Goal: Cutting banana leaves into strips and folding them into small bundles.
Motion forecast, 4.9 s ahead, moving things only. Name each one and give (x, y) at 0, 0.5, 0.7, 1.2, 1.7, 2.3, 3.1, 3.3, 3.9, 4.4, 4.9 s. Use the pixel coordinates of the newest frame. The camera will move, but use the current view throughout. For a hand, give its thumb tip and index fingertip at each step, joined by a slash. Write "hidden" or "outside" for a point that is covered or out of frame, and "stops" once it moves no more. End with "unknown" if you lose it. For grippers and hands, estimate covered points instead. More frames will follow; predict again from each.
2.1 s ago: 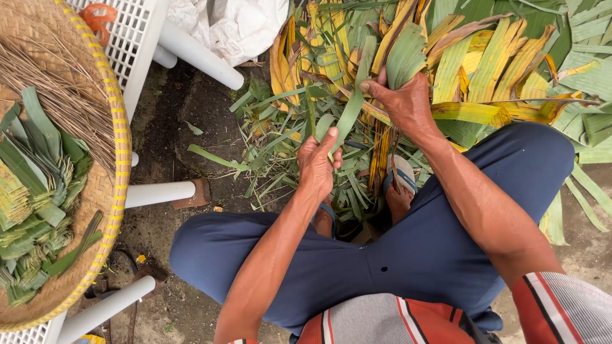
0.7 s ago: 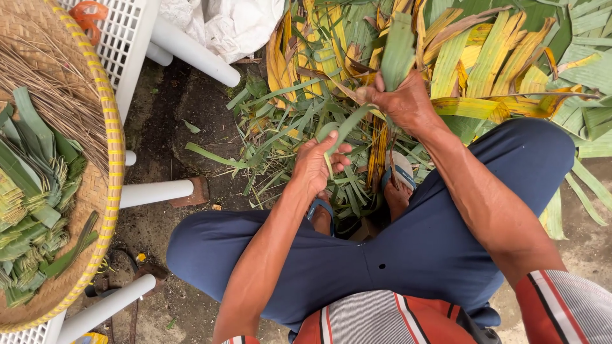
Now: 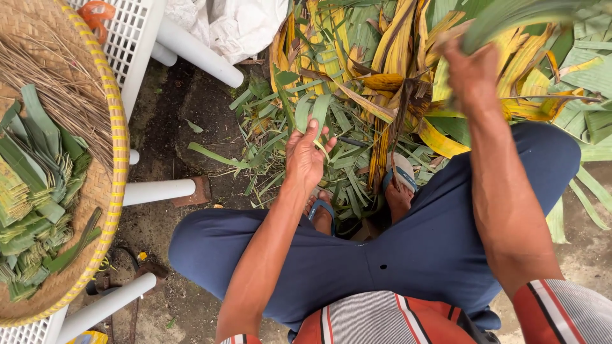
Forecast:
torn green banana leaf with midrib: (306, 113) (310, 117) (312, 118) (314, 118) (317, 125) (312, 121) (323, 114) (321, 110) (321, 113) (315, 115) (312, 117)
bundle of green leaf strips: (483, 33) (356, 101) (361, 98) (362, 100) (383, 76) (369, 87) (369, 87) (370, 87) (364, 91) (358, 99) (358, 100)
left hand: (317, 122)/(308, 133) (333, 125)/(323, 115) (330, 125)/(324, 117) (330, 127)/(326, 124) (334, 133)/(330, 131) (329, 129)/(325, 127) (325, 124)/(329, 129) (323, 123)/(323, 126) (330, 128)/(327, 129) (326, 126)/(323, 125) (324, 129)/(321, 128)
right hand: (443, 39)/(443, 47) (330, 125)/(337, 124) (334, 121)/(341, 122) (336, 120)/(341, 118) (348, 96)/(347, 80) (341, 115)/(344, 108) (345, 113)/(350, 111) (344, 104)/(348, 105) (338, 116)/(345, 112) (338, 126)/(343, 121) (337, 127)/(340, 120)

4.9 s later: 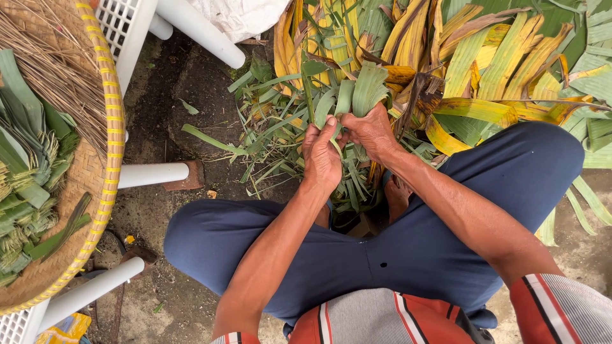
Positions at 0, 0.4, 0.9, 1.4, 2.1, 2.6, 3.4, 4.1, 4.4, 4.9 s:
torn green banana leaf with midrib: (321, 106) (325, 106) (326, 111) (317, 110) (317, 110) (331, 102) (256, 94) (264, 96) (267, 97) (316, 91)
bundle of green leaf strips: (368, 91) (366, 94) (393, 75) (375, 91) (380, 90) (429, 63) (419, 78) (425, 78) (424, 82) (394, 83)
left hand: (334, 119)/(330, 119) (339, 119)/(334, 117) (340, 128)/(335, 126) (332, 116)/(329, 116) (324, 116)/(332, 113) (319, 113)/(346, 113) (310, 115)/(323, 103) (314, 132)/(318, 117) (312, 129)/(313, 112) (352, 137)/(358, 127)
right hand: (344, 118)/(348, 110) (342, 120)/(343, 114) (362, 80)/(381, 58) (351, 95)/(347, 113) (351, 102)/(357, 107) (407, 62)/(414, 64) (412, 65)/(409, 65) (406, 74)/(400, 64) (410, 80)/(401, 70) (365, 105)/(365, 94)

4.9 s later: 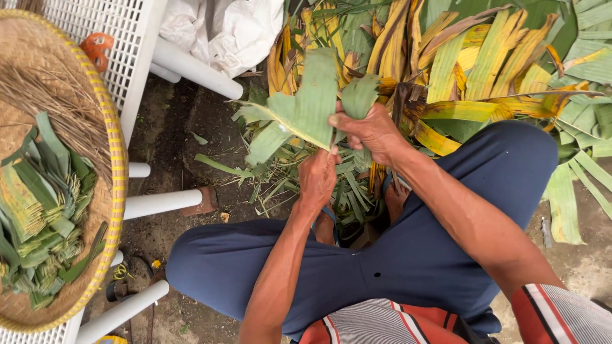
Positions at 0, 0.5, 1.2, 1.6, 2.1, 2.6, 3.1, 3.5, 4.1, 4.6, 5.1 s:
torn green banana leaf with midrib: (295, 115) (291, 126) (298, 132) (295, 134) (295, 134) (295, 134) (293, 134) (288, 136) (293, 134) (293, 135) (289, 138)
bundle of green leaf strips: (359, 100) (354, 98) (350, 104) (355, 102) (355, 101) (426, 63) (345, 117) (355, 105) (380, 81) (360, 104) (345, 107)
left hand: (332, 152)/(338, 142) (295, 142)/(297, 136) (317, 146)/(305, 139) (313, 142)/(295, 130) (314, 143)/(296, 130) (304, 144)/(307, 153) (300, 141)/(309, 137) (290, 147)/(308, 141) (293, 142)/(306, 141) (303, 143)/(306, 144) (298, 145)/(298, 143)
right hand: (334, 122)/(335, 113) (331, 112)/(330, 110) (324, 128)/(329, 121) (331, 129)/(336, 123) (335, 130)/(339, 122) (403, 47)/(416, 45) (325, 134)/(330, 135) (330, 126)/(335, 125) (350, 90)/(356, 91) (341, 104)/(342, 103) (322, 123)/(321, 116)

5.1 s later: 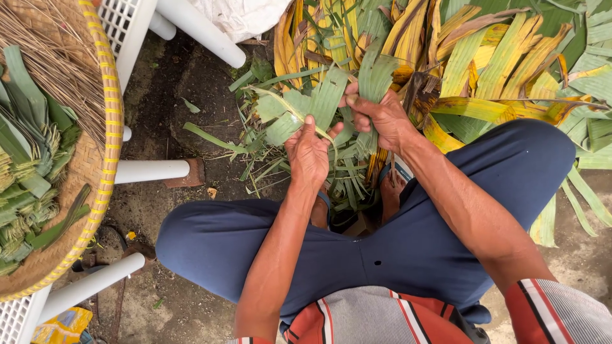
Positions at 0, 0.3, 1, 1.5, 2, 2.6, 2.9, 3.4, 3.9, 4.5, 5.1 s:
torn green banana leaf with midrib: (301, 113) (278, 115) (265, 124) (273, 124) (251, 109) (261, 87) (250, 112) stops
bundle of green leaf strips: (374, 84) (381, 82) (379, 82) (386, 83) (409, 74) (412, 79) (380, 91) (329, 125) (313, 116) (302, 61) (282, 28)
left hand: (310, 121)/(310, 119) (285, 125)/(290, 139) (274, 132)/(279, 145) (284, 130)/(286, 139) (253, 120)/(233, 116) (254, 106)/(243, 83) (341, 102)/(351, 110) (335, 101)/(350, 107) (308, 103)/(318, 80) (312, 67)/(313, 35) (304, 34)/(297, 12)
right hand: (346, 98)/(346, 91) (376, 63)/(366, 81) (374, 60)/(364, 72) (373, 69)/(365, 86) (397, 59)/(385, 74) (407, 56)/(398, 71) (373, 65)/(368, 86) (321, 140)/(318, 154) (326, 132)/(318, 145) (329, 104)/(313, 103) (316, 51)/(313, 67)

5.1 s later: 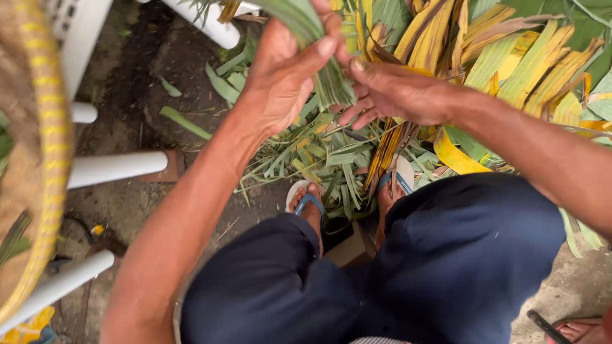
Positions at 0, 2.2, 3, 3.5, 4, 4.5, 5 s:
bundle of green leaf strips: (311, 33) (299, 44) (290, 33) (298, 29) (311, 32) (313, 39) (316, 37)
small black-handled knife: hidden (378, 148) (386, 80) (393, 68) (371, 77) (355, 74) (370, 55)
left hand: (340, 47)/(332, 12) (322, 45)/(323, 47) (289, 28)/(285, 13) (297, 23)/(292, 8) (308, 25)/(305, 11) (309, 28)/(309, 18) (314, 31)/(314, 21)
right hand: (355, 70)/(332, 73) (379, 154)/(384, 144) (394, 82)/(372, 81) (395, 65)/(376, 56) (370, 66)/(354, 66) (327, 78)/(364, 38) (378, 46)/(368, 39)

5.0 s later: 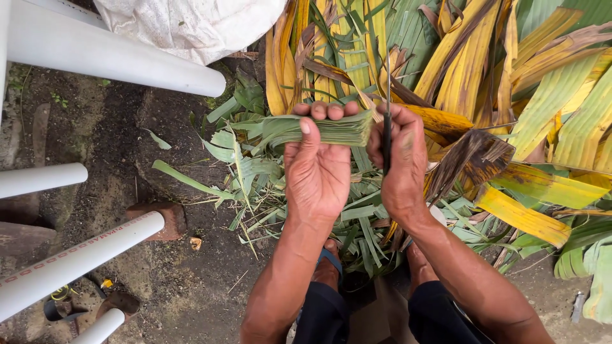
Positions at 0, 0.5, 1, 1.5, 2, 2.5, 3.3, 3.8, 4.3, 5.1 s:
bundle of green leaf strips: (311, 129) (308, 128) (307, 130) (315, 131) (316, 101) (323, 101) (292, 90) (311, 108) (315, 109) (325, 114)
small black-handled knife: (387, 124) (419, 145) (371, 141) (373, 143) (357, 169) (357, 169) (364, 165) (362, 125) (396, 119) (403, 115)
left hand: (308, 122)/(308, 107) (304, 122)/(306, 106) (302, 121)/(303, 106) (314, 123)/(314, 111) (362, 139)/(357, 130) (361, 121)/(356, 105) (287, 83)/(285, 73) (310, 100)/(311, 89) (316, 105)/(317, 91) (348, 126)/(355, 113)
right hand: (399, 132)/(384, 110) (407, 154)/(388, 145) (384, 148)/(364, 155) (395, 151)/(373, 160) (338, 148)/(344, 103) (361, 121)/(373, 91) (370, 177)/(366, 170) (372, 143)/(354, 146) (401, 134)/(375, 139) (379, 142)/(378, 146)

